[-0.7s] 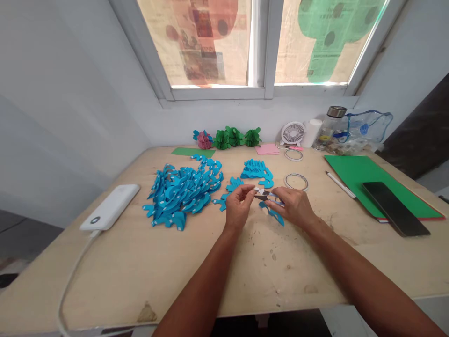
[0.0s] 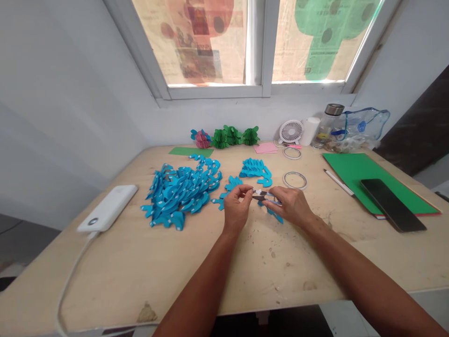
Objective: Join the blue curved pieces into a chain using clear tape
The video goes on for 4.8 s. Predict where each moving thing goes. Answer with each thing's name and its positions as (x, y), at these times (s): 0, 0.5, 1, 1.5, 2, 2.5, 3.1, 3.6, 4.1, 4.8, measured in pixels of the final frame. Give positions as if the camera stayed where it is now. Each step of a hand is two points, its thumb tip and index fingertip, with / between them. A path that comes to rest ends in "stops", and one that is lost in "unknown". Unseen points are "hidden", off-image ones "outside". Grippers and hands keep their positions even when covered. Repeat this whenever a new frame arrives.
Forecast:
small thread snips: (267, 197) (278, 187) (288, 187) (288, 189) (308, 201) (308, 201) (308, 201) (308, 201) (308, 201) hidden
thin clear tape roll: (269, 204) (285, 201) stops
left hand: (251, 191)/(252, 190) (249, 189)/(248, 187) (255, 192)/(253, 189) (260, 194)/(259, 191) (265, 197)/(265, 197) (267, 199)/(268, 193) (266, 201)/(270, 195) (268, 202)/(272, 197) (263, 199)/(266, 200) (266, 198)/(270, 194)
right hand: (264, 203)/(267, 196) (276, 190)/(282, 189) (286, 190)/(292, 192) (284, 186)/(285, 190) (271, 197)/(267, 199) (270, 197)/(270, 199) (270, 196)/(271, 198) (269, 197)/(270, 201) (270, 198)/(271, 202) (275, 190)/(273, 187)

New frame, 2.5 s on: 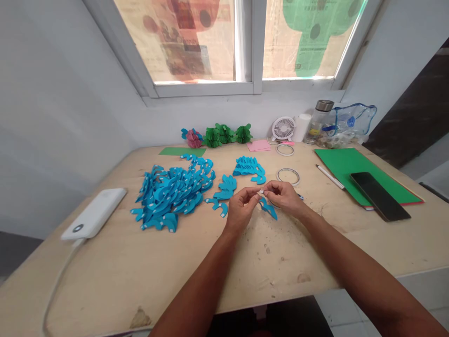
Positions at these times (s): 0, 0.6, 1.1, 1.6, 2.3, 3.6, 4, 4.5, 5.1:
linked blue curved pieces: (269, 208) (269, 208) (269, 208) (269, 208) (269, 208) (265, 192) (264, 193) (266, 196) (271, 196)
left hand: (260, 196)/(261, 191) (259, 198)/(264, 192) (261, 199)/(265, 193) (256, 196)/(260, 197) (260, 195)/(263, 191) (242, 184)/(247, 185) (250, 186)/(259, 195) (248, 186)/(261, 206) (249, 187)/(268, 198)
right hand: (264, 194)/(264, 196) (263, 193)/(265, 195) (262, 194)/(263, 198) (263, 195)/(264, 198) (268, 187)/(266, 184) (269, 185)/(267, 173) (270, 184)/(269, 172) (271, 186)/(268, 172) (272, 185)/(267, 176)

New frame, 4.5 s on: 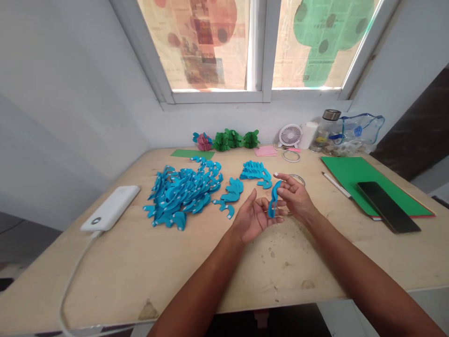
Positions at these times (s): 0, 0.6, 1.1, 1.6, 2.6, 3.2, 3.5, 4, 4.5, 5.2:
linked blue curved pieces: (274, 199) (278, 199) (282, 250) (289, 258) (288, 233) (273, 196) (274, 199) (272, 198) (265, 204) (262, 201)
left hand: (255, 189)/(267, 209) (257, 190)/(275, 202) (265, 194)/(277, 204) (299, 259)/(297, 241) (280, 238)/(277, 236) (270, 203)/(263, 210) (272, 202)/(270, 205) (277, 206)/(273, 196) (271, 200)/(267, 200) (268, 198)/(264, 198)

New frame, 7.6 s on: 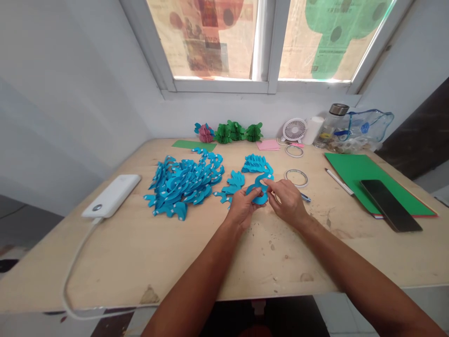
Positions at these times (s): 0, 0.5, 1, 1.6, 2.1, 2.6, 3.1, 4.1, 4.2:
linked blue curved pieces: (259, 192) (255, 194) (256, 194) (262, 192) (270, 195) (272, 195) (271, 194) (245, 193) (256, 197)
left hand: (264, 188)/(261, 191) (264, 189)/(261, 190) (265, 190)/(261, 187) (269, 192)/(264, 188) (260, 182)/(268, 184) (272, 197)/(268, 188) (271, 199)/(269, 191) (228, 186)/(228, 188) (246, 192)/(246, 195)
right hand: (270, 194)/(262, 181) (269, 195)/(257, 184) (269, 197)/(257, 184) (279, 183)/(280, 168) (280, 183)/(282, 168) (280, 182)/(279, 169) (280, 181)/(280, 170) (306, 172)/(306, 163) (309, 171)/(309, 163)

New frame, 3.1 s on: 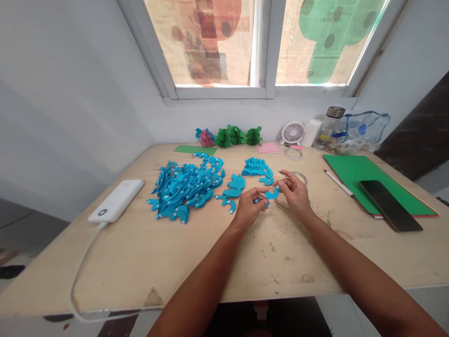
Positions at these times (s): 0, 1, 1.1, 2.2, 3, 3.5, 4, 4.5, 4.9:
linked blue curved pieces: (269, 196) (237, 195) (245, 198) (218, 207) (213, 204) stops
blue curved pieces: hidden hidden hidden hidden (234, 192) (234, 192) (263, 192) (270, 193) (267, 198)
left hand: (270, 201)/(269, 193) (229, 189)/(228, 190) (246, 194)/(246, 198) (215, 200)/(219, 198) (236, 198)/(236, 197) (237, 199)/(236, 199) (261, 200)/(261, 197) (268, 196)/(266, 190) (272, 195)/(269, 187)
right hand: (279, 183)/(279, 172) (305, 174)/(305, 165) (308, 173)/(308, 165) (295, 180)/(293, 168) (287, 183)/(283, 172) (286, 184)/(281, 173) (280, 183)/(281, 171) (277, 186)/(280, 171) (272, 191)/(271, 175)

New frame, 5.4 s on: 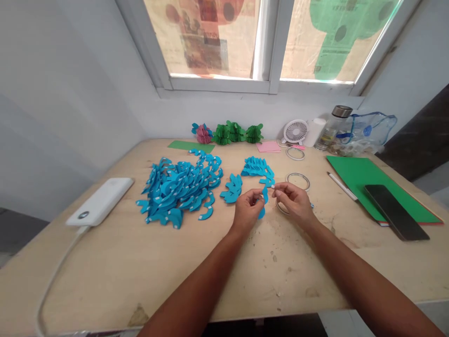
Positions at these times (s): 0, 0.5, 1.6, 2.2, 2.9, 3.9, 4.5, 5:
small thread snips: (311, 204) (311, 204) (311, 204) (311, 204) (311, 204) (292, 192) (292, 192) (291, 185)
left hand: (265, 201)/(267, 195) (265, 202)/(271, 197) (264, 201)/(268, 201) (263, 201)/(267, 202) (270, 200)/(271, 203) (271, 203)/(269, 206) (268, 202)/(267, 196) (265, 198)/(262, 187)
right hand: (276, 192)/(273, 190) (272, 197)/(269, 199) (270, 199)/(265, 201) (269, 199)/(266, 205) (272, 197)/(270, 197) (296, 189)/(292, 189) (294, 194)/(294, 195) (294, 188)/(292, 190)

